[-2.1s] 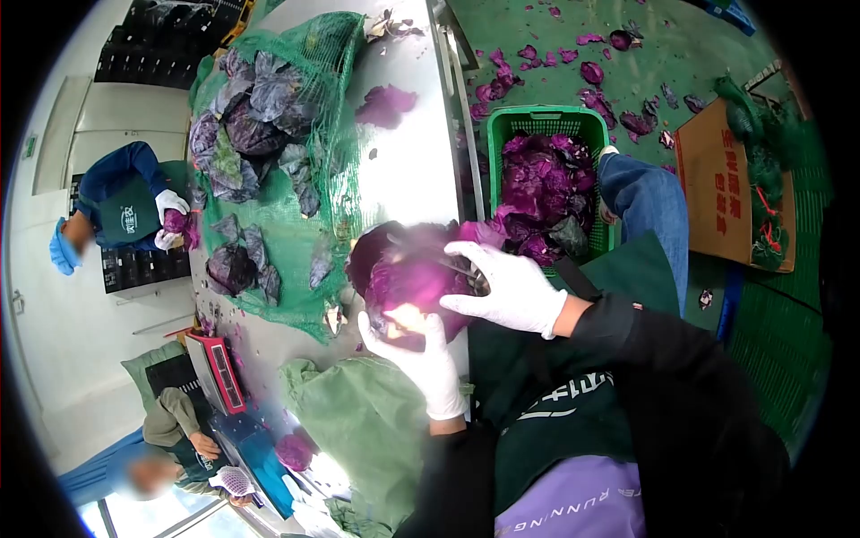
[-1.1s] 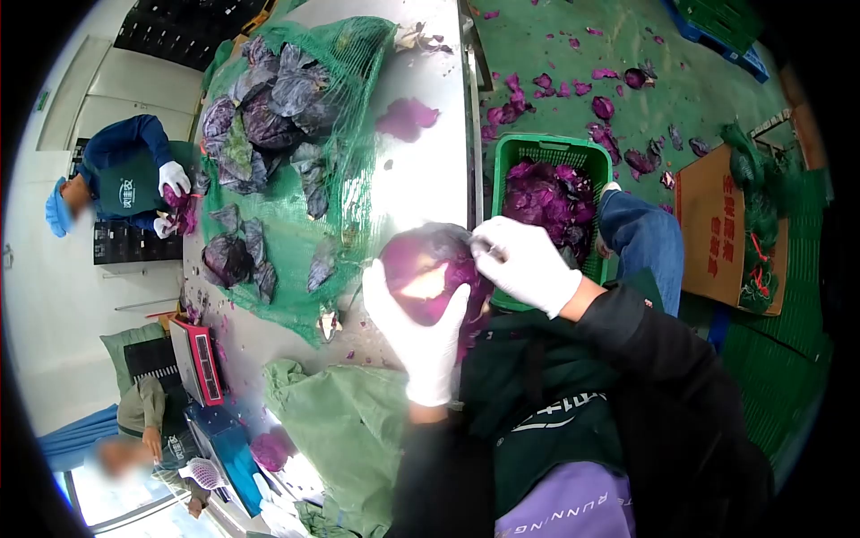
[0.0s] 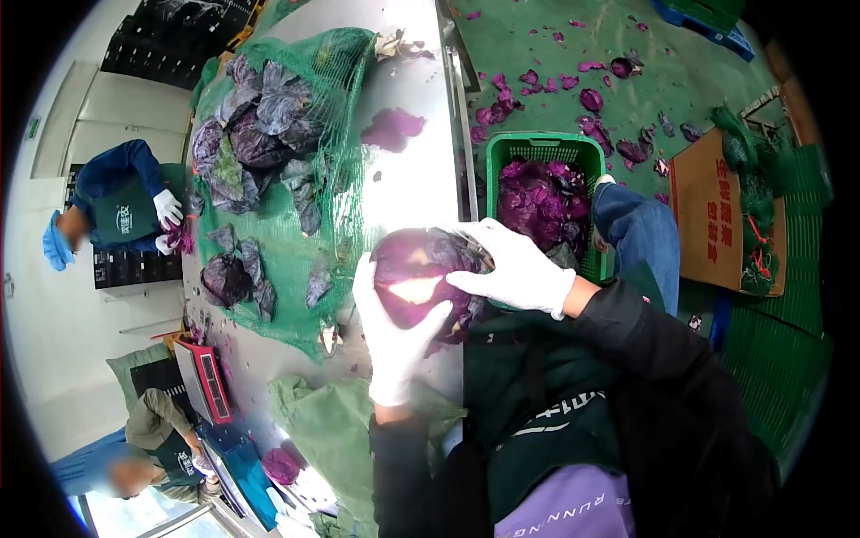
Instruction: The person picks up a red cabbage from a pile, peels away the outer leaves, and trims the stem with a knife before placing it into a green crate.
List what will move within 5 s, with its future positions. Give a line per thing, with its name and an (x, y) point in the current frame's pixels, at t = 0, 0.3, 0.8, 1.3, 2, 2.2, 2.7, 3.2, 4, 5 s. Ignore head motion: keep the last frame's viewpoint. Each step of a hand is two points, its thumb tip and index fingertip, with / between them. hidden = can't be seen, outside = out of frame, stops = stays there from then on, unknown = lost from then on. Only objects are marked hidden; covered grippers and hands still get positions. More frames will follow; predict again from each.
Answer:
red cabbage head: (425, 281) (425, 281) (415, 272) (414, 267) (425, 250) (439, 249) (433, 276) (419, 279) (425, 283) (416, 278)
curved knife with wooden handle: (486, 222) (501, 221) (449, 218) (508, 200) (453, 228) (467, 163) (442, 201) (413, 244) (389, 233) (441, 232)
left hand: (447, 308)/(369, 260) (438, 305)/(373, 254) (422, 293)/(359, 246) (453, 297)/(356, 256) (471, 282)/(386, 226) (481, 293)/(406, 229) (461, 326)/(395, 268) (455, 293)/(390, 263) (455, 292)/(380, 263) (440, 311)/(382, 261)
right hand: (453, 280)/(449, 224) (497, 254)/(499, 241) (443, 248)/(432, 206) (497, 234)/(505, 198) (456, 237)/(440, 193) (471, 175)/(466, 162) (464, 214)/(456, 155) (435, 240)/(439, 227) (414, 258)/(411, 228) (440, 265)/(448, 206)

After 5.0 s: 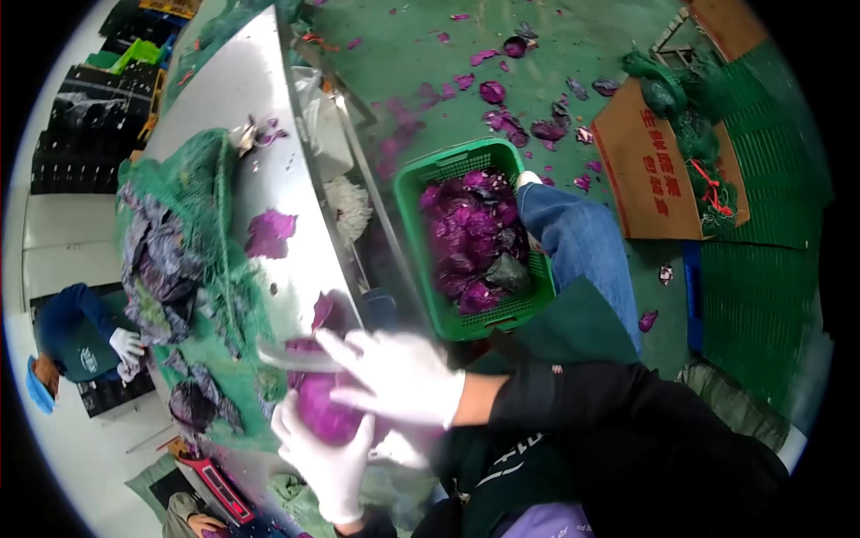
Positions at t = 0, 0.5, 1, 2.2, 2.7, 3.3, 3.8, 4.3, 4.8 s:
red cabbage head: (329, 401) (322, 394) (327, 396) (333, 400) (337, 423) (320, 419) (327, 435) (306, 494) (362, 466)
curved knife with wooden handle: (329, 362) (325, 373) (322, 359) hidden (326, 372) (344, 363) (348, 392) (317, 485) (349, 448)
large purple cabbage leaf: hidden hidden hidden (264, 398) (264, 398) (298, 341) (317, 307) stops
left hand: (364, 422)/(292, 396) (368, 415)/(286, 375) (356, 423)/(296, 375) (302, 420)/(293, 395) (304, 453)/(299, 409) (308, 440)/(324, 395) (291, 475)/(302, 425) (293, 503)/(306, 462) (329, 471)/(360, 440)
right hand: (338, 396)/(328, 330) (361, 414)/(323, 339) (367, 380)/(320, 326) (388, 300)/(388, 272) (317, 403)/(302, 360) (328, 389)/(306, 347) (330, 402)/(348, 408) (310, 508)/(285, 478) (347, 460)/(341, 450)

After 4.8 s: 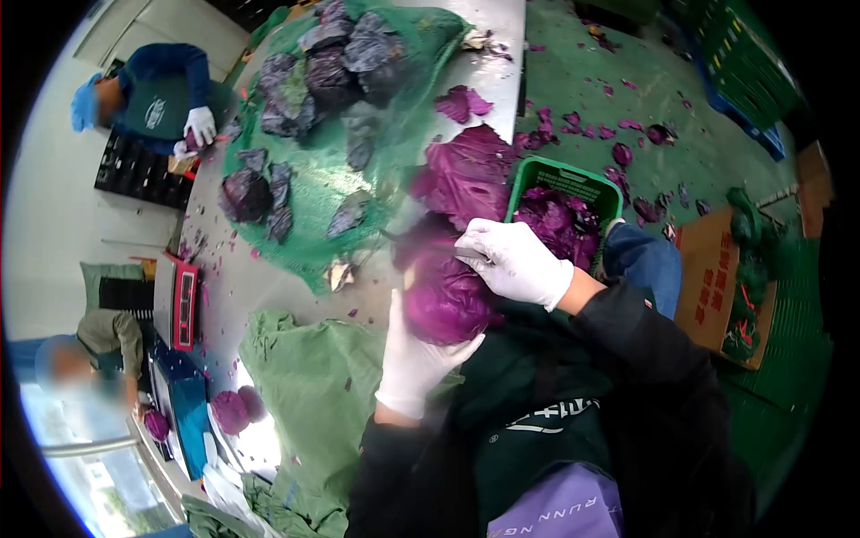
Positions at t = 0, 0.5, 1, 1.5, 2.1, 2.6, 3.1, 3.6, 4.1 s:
red cabbage head: (447, 296) (458, 276) (443, 283) (444, 282) (453, 277) (459, 278) (458, 275) (449, 280) (447, 272)
curved knife with wooden handle: (473, 256) (481, 239) (437, 252) (429, 231) (500, 245) (458, 280) (475, 241) (531, 192) (466, 269)
left hand: (396, 293)/(446, 282) (475, 306)/(419, 251) (459, 299)/(412, 248) (456, 301)/(414, 246) (481, 314)/(415, 246) (487, 318)/(423, 241) (479, 320)/(418, 244) (471, 314)/(412, 248) (471, 313)/(414, 246)
right hand: (459, 267)/(460, 255) (462, 263)/(460, 249) (453, 260)/(453, 249) (439, 269)/(434, 245) (476, 266)/(473, 225) (476, 290)/(468, 270) (470, 280)/(470, 241) (510, 199)/(516, 201) (465, 290)/(465, 260)

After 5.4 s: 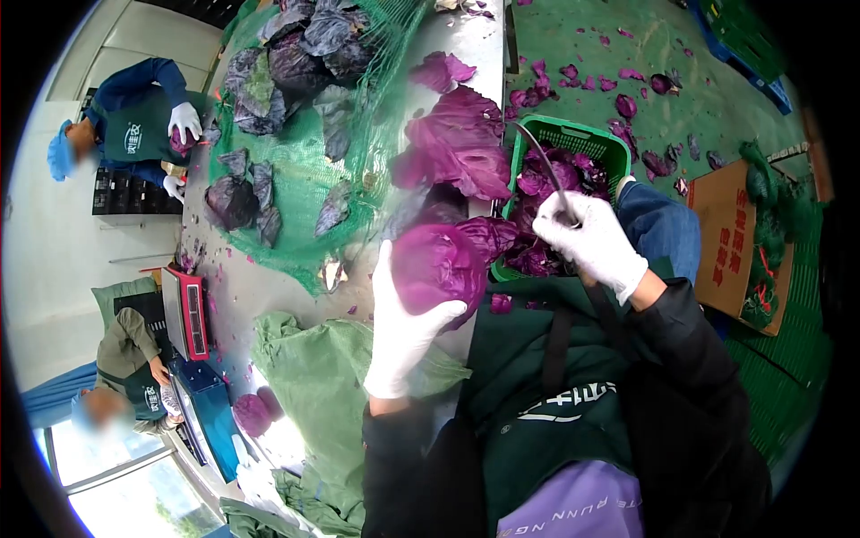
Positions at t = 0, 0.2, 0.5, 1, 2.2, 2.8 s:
red cabbage head: (438, 274) (442, 270) (438, 270) (435, 274) (432, 279) (394, 285)
curved knife with wooden handle: (559, 196) (487, 249) (468, 300) (499, 255) (463, 288) (505, 231)
left hand: (462, 305)/(388, 243) (468, 307)/(394, 244) (478, 298)/(443, 245) (458, 308)/(388, 244) (423, 278)/(386, 241) (359, 285)/(370, 254)
right hand: (531, 235)/(539, 233) (497, 267)/(482, 245) (475, 285)/(453, 268) (516, 261)/(515, 251) (466, 296)/(455, 281) (483, 255)/(476, 255)

